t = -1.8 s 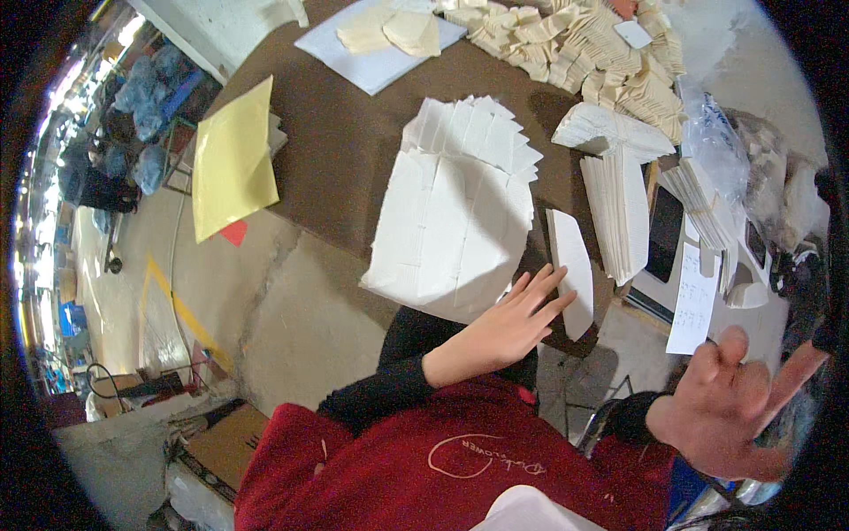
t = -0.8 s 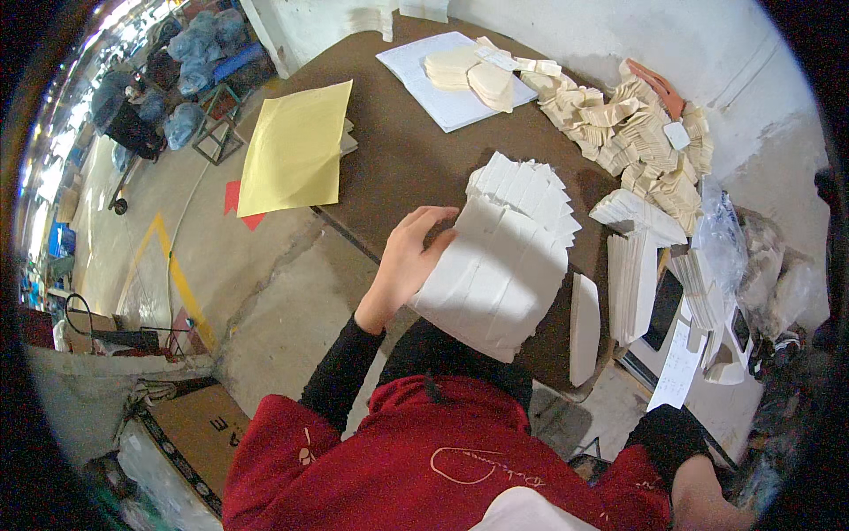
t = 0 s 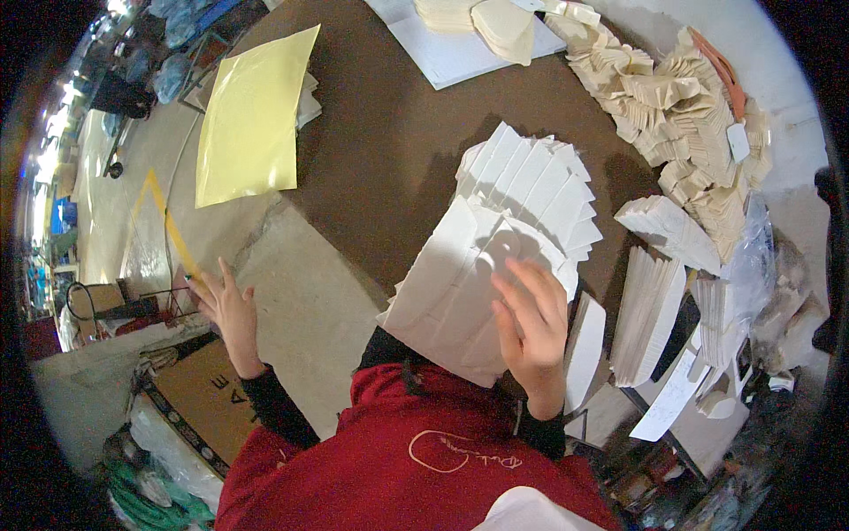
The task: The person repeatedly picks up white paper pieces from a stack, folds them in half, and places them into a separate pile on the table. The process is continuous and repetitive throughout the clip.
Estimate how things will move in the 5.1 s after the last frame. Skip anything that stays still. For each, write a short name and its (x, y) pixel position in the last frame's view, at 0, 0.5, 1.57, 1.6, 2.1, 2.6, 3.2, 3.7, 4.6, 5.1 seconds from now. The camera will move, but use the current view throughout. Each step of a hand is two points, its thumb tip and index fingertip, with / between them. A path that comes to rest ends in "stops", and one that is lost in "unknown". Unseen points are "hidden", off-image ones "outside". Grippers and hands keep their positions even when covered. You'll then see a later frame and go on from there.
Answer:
white tapered paper strips (first bunch): (428, 265) hidden (482, 301) (482, 296) (476, 291) (475, 292) (474, 293) (476, 309) (286, 426) (511, 322)
left hand: (239, 273)/(227, 248) (460, 243)/(464, 212) (457, 250)/(471, 212) (458, 248)/(474, 213) (484, 243)/(503, 214) (482, 245)/(504, 212) (483, 247)/(503, 220) (475, 273)/(487, 266) (202, 430)/(220, 433) (500, 275)/(522, 228)
right hand: (496, 306)/(496, 278) (477, 297)/(480, 256) (478, 330)/(505, 289) (477, 330)/(504, 289) (466, 323)/(512, 273) (466, 322)/(508, 270) (469, 317)/(509, 268) (509, 288)/(518, 255) (509, 285)/(517, 248) (493, 357)/(513, 321)

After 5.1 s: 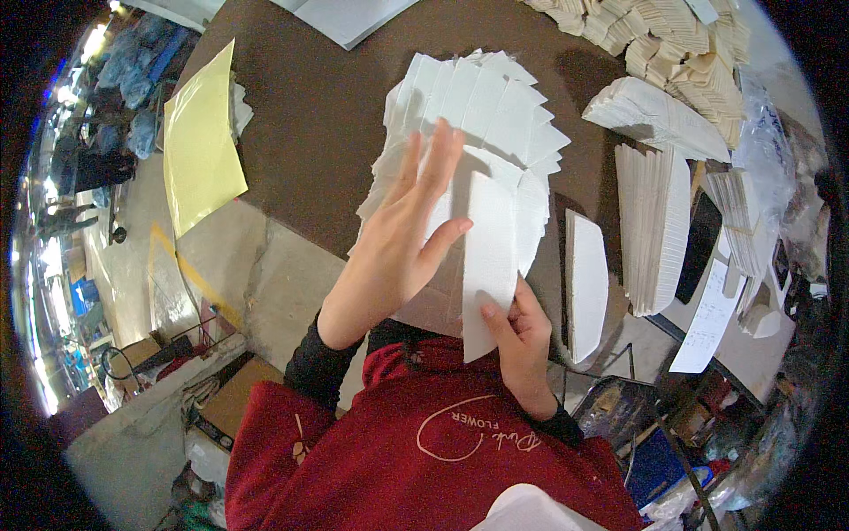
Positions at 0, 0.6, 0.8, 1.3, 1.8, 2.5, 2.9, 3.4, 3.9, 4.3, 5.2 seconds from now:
white tapered paper strips (first bunch): (490, 263) (499, 270) (485, 259) (483, 255) (483, 252) (471, 313) (466, 363) (498, 284) (500, 283) (500, 268) (502, 263)
left hand: (452, 212)/(456, 152) (443, 196)/(458, 157) (449, 204)/(469, 167) (467, 222)/(495, 179) (477, 206)/(509, 175) (457, 355)/(464, 341) (450, 429)/(453, 422) (505, 227)/(550, 183) (498, 187)/(529, 175) (508, 197)/(532, 180) (476, 187)/(526, 171)
right hand: (479, 307)/(496, 262) (476, 319)/(483, 282) (473, 307)/(480, 269) (467, 301)/(473, 265) (473, 321)/(466, 285) (483, 309)/(492, 264) (469, 367)/(461, 350) (492, 328)/(508, 290) (497, 324)/(514, 282) (496, 305)/(511, 269) (503, 299)/(511, 268)

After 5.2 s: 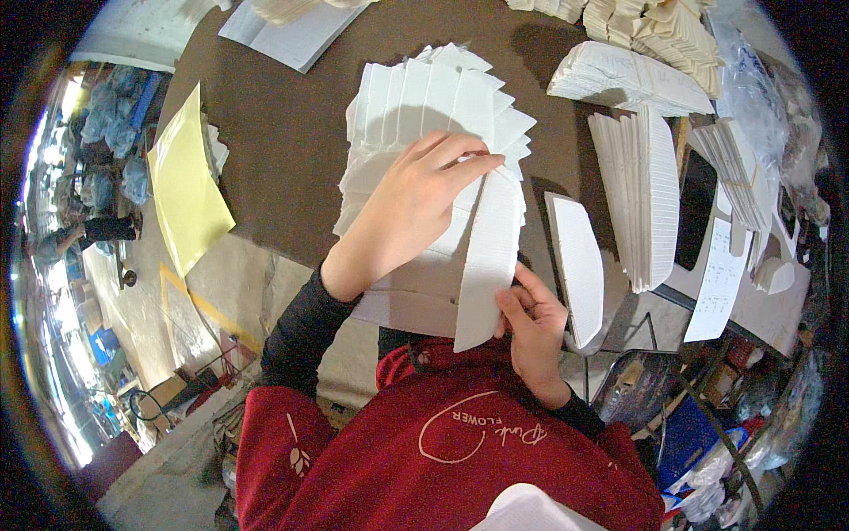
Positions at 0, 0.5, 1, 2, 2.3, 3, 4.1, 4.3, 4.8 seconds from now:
white tapered paper strips (first bunch): (488, 258) (487, 257) (489, 257) (433, 435) (595, 295) (743, 354) (575, 265) stops
white tapered paper strips (second bunch): (414, 313) (414, 313) (414, 313) (414, 313) (414, 313) (491, 363) (472, 339) (472, 333) (482, 340)
left hand: (447, 186)/(494, 160) (483, 202)/(495, 174) (489, 199)/(496, 172) (367, 464)/(346, 446) (504, 303)/(438, 202) (472, 366)/(490, 330) (458, 350)/(474, 313) (455, 345)/(472, 312) (461, 348)/(485, 319)
right hand: (496, 293)/(502, 260) (495, 289)/(500, 259) (490, 288)/(522, 265) (451, 412)/(427, 362) (579, 313)/(614, 274) (717, 333)/(746, 320) (593, 280)/(606, 247) (591, 277)/(618, 247) (562, 286)/(609, 247)

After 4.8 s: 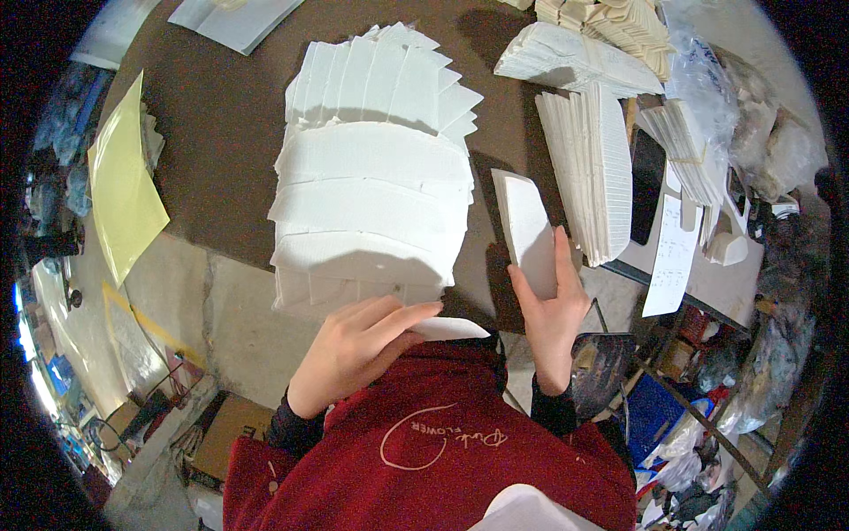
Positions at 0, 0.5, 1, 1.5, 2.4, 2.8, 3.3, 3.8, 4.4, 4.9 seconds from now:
white tapered paper strips (second bunch): (435, 328) (436, 335) (420, 326) (359, 256) (355, 256) (356, 257) (370, 275) (379, 350) (358, 210) (354, 207)
left hand: (412, 340)/(435, 305) (418, 344)/(438, 306) (387, 344)/(430, 310) (299, 271)/(289, 230) (302, 272)/(292, 233) (302, 269)/(289, 246) (306, 312)/(310, 311) (301, 384)/(305, 387) (295, 203)/(287, 195) (300, 207)/(290, 187)
right hand: (513, 268)/(559, 226) (516, 269)/(554, 228) (471, 334)/(469, 300) (444, 269)/(444, 246) (428, 285)/(437, 249) (428, 282)/(440, 246) (428, 282)/(437, 254) (438, 345)/(434, 344) (443, 216)/(445, 192) (434, 217)/(439, 189)

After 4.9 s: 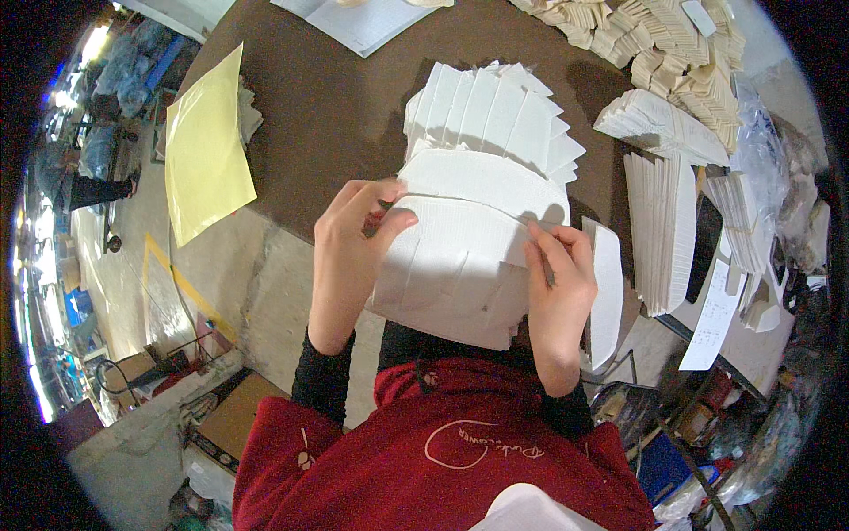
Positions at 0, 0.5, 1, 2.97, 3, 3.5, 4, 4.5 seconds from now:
white tapered paper strips (second bunch): (460, 227) (471, 230) (469, 259) (487, 192) (485, 191) (517, 201) (496, 195) (486, 283)
left hand: (407, 216)/(400, 195) (422, 236)/(420, 191) (413, 254)/(410, 244) (455, 206)/(467, 150) (456, 205)/(466, 152) (489, 206)/(501, 171) (466, 202)/(474, 167) (453, 306)/(469, 299)
right hand: (526, 250)/(535, 226) (519, 261)/(540, 231) (517, 269)/(532, 254) (529, 221)/(543, 181) (528, 222)/(541, 181) (538, 222)/(559, 187) (524, 214)/(535, 174) (511, 301)/(508, 293)

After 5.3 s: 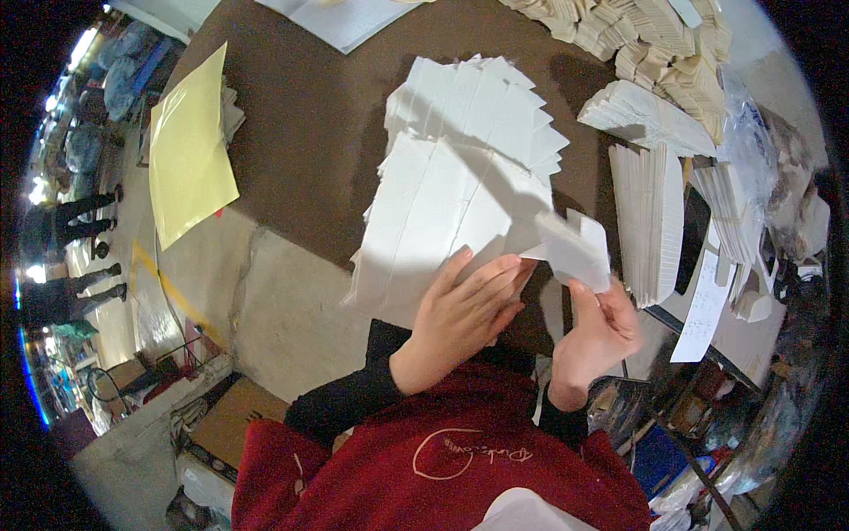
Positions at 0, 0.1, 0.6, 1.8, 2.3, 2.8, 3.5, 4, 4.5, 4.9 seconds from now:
white tapered paper strips (second bunch): (568, 248) (592, 233) (714, 443) (455, 274) (471, 271) (445, 250) (427, 250) (503, 292) (590, 284) (593, 274)
left hand: (507, 309)/(513, 278) (509, 307)/(517, 278) (536, 325)/(557, 265) (357, 275)/(479, 202) (383, 286)/(502, 210) (364, 267)/(472, 192) (335, 272)/(443, 210) (452, 299)/(501, 223) (587, 350)/(568, 277) (592, 357)/(579, 280)
right hand: (571, 277)/(586, 265) (579, 286)/(594, 273) (757, 425)/(775, 408) (500, 310)/(507, 291) (504, 305)/(517, 276) (469, 330)/(510, 264) (468, 325)/(505, 261) (555, 347)/(558, 319) (600, 328)/(609, 308) (609, 320)/(619, 300)

